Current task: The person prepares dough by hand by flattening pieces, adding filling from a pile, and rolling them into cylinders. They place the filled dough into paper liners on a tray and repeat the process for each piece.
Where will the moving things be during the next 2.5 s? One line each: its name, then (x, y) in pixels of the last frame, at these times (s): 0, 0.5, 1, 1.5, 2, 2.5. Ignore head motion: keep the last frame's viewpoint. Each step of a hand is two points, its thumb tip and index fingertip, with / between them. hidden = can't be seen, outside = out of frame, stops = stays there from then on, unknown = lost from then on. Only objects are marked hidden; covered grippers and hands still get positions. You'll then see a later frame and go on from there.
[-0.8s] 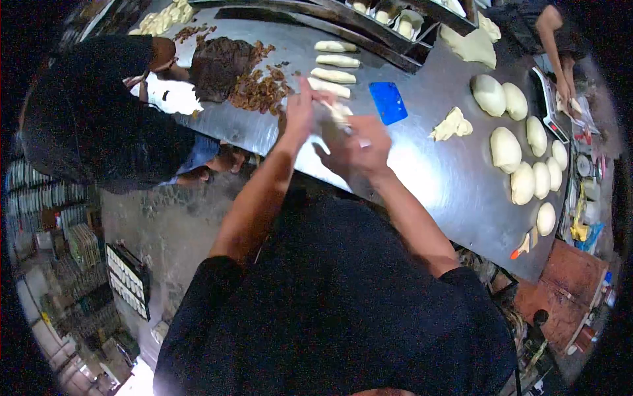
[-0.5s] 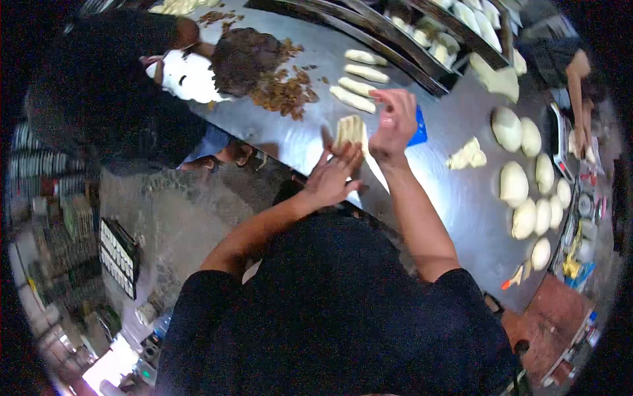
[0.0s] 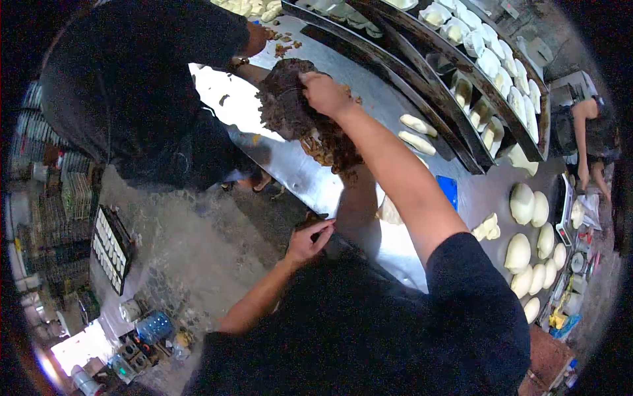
small lump of dark paste filling: hidden (399, 169) (403, 199) (402, 200) (400, 200) (405, 204)
pinch of brown filling pieces: hidden hidden hidden (342, 132) (376, 140) (400, 206)
left hand: (331, 231)/(332, 222) (350, 209)/(352, 199) (393, 223)/(396, 199) (308, 224)/(308, 215) (315, 210)/(317, 202) (392, 199)/(394, 187)
right hand: (306, 88)/(305, 84) (405, 179)/(400, 160) (402, 218)/(405, 199) (348, 145)/(341, 137) (382, 140)/(377, 133) (399, 222)/(398, 199)

